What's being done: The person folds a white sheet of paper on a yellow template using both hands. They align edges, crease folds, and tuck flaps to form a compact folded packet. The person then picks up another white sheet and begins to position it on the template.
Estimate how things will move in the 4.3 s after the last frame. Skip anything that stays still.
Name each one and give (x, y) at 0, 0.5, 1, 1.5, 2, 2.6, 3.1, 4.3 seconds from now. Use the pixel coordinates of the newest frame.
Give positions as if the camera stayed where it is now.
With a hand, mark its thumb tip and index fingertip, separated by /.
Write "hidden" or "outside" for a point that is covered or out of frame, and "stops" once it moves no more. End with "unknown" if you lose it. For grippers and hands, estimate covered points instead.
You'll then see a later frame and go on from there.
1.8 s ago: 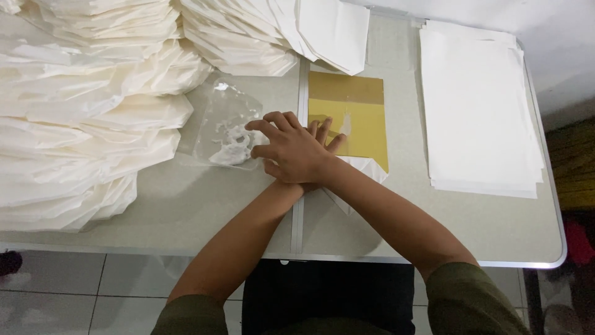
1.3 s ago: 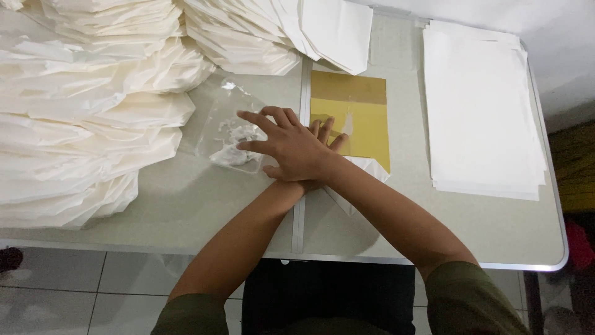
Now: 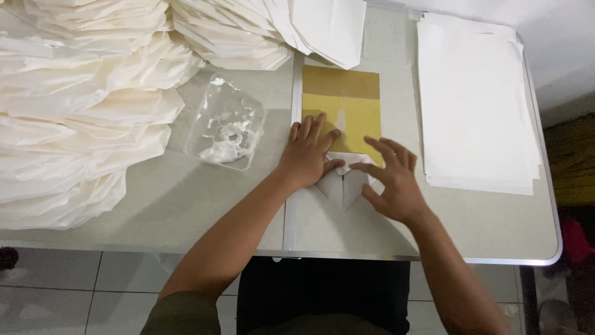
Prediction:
left hand: (345, 162)/(338, 134) (346, 160)/(337, 133) (344, 158)/(337, 135) (343, 153)/(336, 136) (342, 154)/(336, 137) (342, 155)/(335, 136) (341, 154)/(336, 138) (339, 150)/(331, 151)
right hand: (364, 186)/(352, 168) (359, 186)/(343, 174) (359, 185)/(343, 173) (360, 183)/(343, 172) (359, 184)/(339, 172) (366, 180)/(341, 170) (371, 180)/(348, 172) (359, 198)/(359, 159)

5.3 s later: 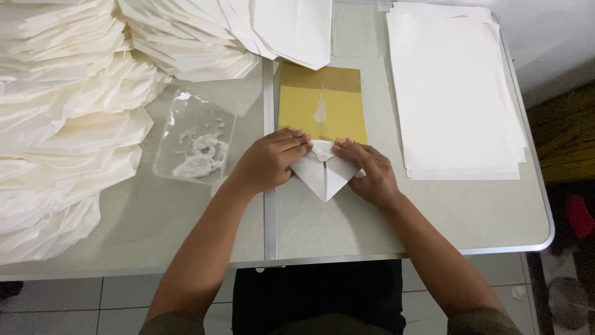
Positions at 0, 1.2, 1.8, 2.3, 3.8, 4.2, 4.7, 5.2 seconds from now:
yellow cardboard template: (322, 113) (325, 115) (325, 117) (324, 125) (325, 112) stops
left hand: (302, 164)/(311, 147) (318, 168)/(321, 154) (322, 175)/(319, 166) (325, 178)/(323, 180) (315, 172)/(316, 170) (314, 169)/(314, 169) (314, 164)/(309, 169) (314, 164)/(310, 165)
right hand: (341, 165)/(344, 141) (340, 173)/(339, 166) (338, 176)/(356, 170) (351, 201)/(343, 208) (331, 177)/(332, 158) (330, 177)/(326, 168) (334, 162)/(339, 133) (333, 164)/(345, 121)

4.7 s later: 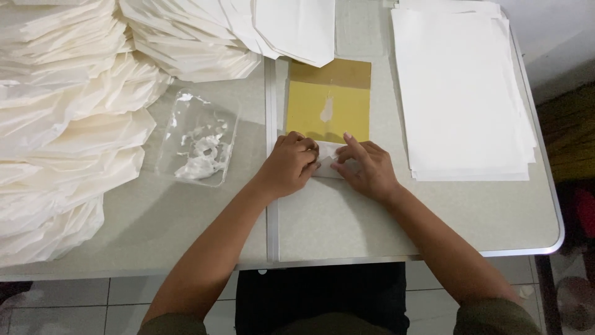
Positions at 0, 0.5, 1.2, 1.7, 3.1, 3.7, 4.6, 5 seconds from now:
left hand: (316, 164)/(312, 169) (317, 164)/(313, 165) (319, 158)/(315, 161) (320, 157)/(316, 157) (320, 159)/(311, 139) stops
right hand: (337, 163)/(342, 134) (336, 165)/(348, 121) (337, 161)/(344, 122) (336, 160)/(340, 124) (333, 158)/(334, 130) (339, 163)/(334, 132) (340, 170)/(332, 139) (337, 173)/(332, 138)

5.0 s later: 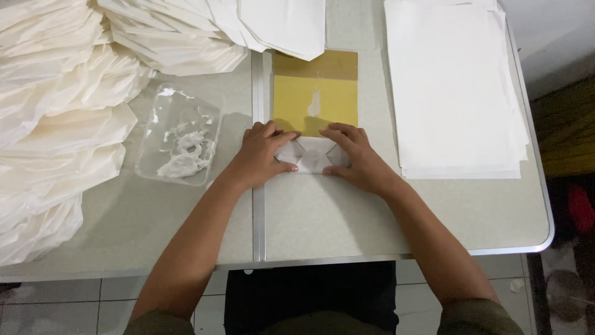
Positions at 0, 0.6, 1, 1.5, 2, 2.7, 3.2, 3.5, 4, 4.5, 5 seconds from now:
left hand: (296, 169)/(296, 138) (297, 168)/(296, 139) (298, 168)/(298, 135) (296, 164)/(291, 137) (302, 156)/(290, 139) (305, 155)/(303, 143) (304, 154)/(304, 145) (304, 154)/(304, 144) (302, 154)/(304, 143) (291, 164)/(284, 134) (288, 168)/(291, 140)
right hand: (326, 171)/(321, 136) (309, 169)/(316, 129) (309, 168)/(319, 124) (330, 168)/(332, 123) (322, 157)/(325, 122) (323, 155)/(323, 119) (339, 168)/(354, 109) (347, 156)/(366, 104) (321, 162)/(323, 117) stops

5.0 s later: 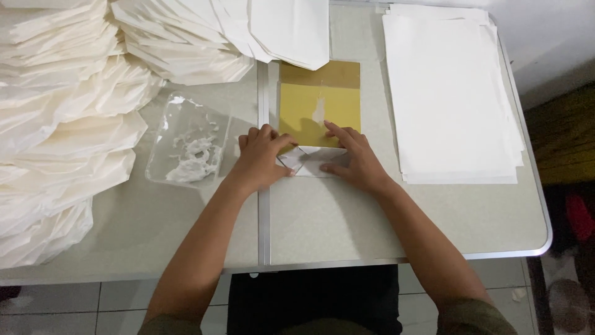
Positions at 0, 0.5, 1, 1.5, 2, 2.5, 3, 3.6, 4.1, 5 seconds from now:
yellow cardboard template: (320, 112) (318, 113) (319, 114) (322, 117) (317, 119) (320, 122) (322, 126) (323, 128) (330, 134) (351, 129)
folded white paper packet: (313, 162) (321, 165) (324, 169) (319, 174) (318, 174) (318, 177) (320, 183) (335, 181) (329, 188) (310, 172)
left hand: (292, 173)/(295, 147) (306, 171)/(307, 168) (309, 175)/(308, 172) (316, 178)/(318, 155) (306, 143)/(308, 124) (311, 146)/(306, 116) (317, 150)/(308, 122) (318, 148)/(309, 122) (322, 151)/(321, 125) (302, 125)/(277, 104)
right hand: (325, 167)/(325, 125) (329, 171)/(325, 130) (333, 162)/(329, 144) (326, 139)/(323, 124) (325, 135)/(328, 105) (327, 142)/(329, 108) (323, 146)/(331, 112) (362, 113)/(352, 96) (360, 108)/(360, 83) (417, 86)/(447, 56)

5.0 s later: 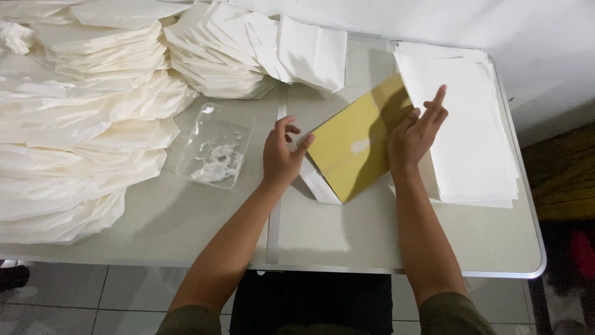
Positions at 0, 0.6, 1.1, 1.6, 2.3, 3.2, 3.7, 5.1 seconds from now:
yellow cardboard template: (358, 146) (366, 127) (365, 126) (370, 133) (404, 134) (412, 130) (342, 201) (338, 196)
folded white paper packet: (318, 182) (306, 132) (304, 130) (309, 135) (327, 132) (299, 113) (343, 146) (354, 156)
left hand: (314, 138)/(293, 119) (299, 135)/(299, 141) (298, 131)/(299, 138) (303, 136)/(302, 142) (301, 136)/(301, 142) (261, 115)/(254, 140) (296, 132)/(295, 129) (334, 176)/(321, 140)
right hand: (419, 112)/(445, 88) (435, 123)/(453, 110) (435, 122)/(455, 109) (446, 109)/(481, 100) (487, 113)/(523, 112) (492, 120)/(518, 115) (397, 130)/(426, 101) (345, 137)/(344, 119)

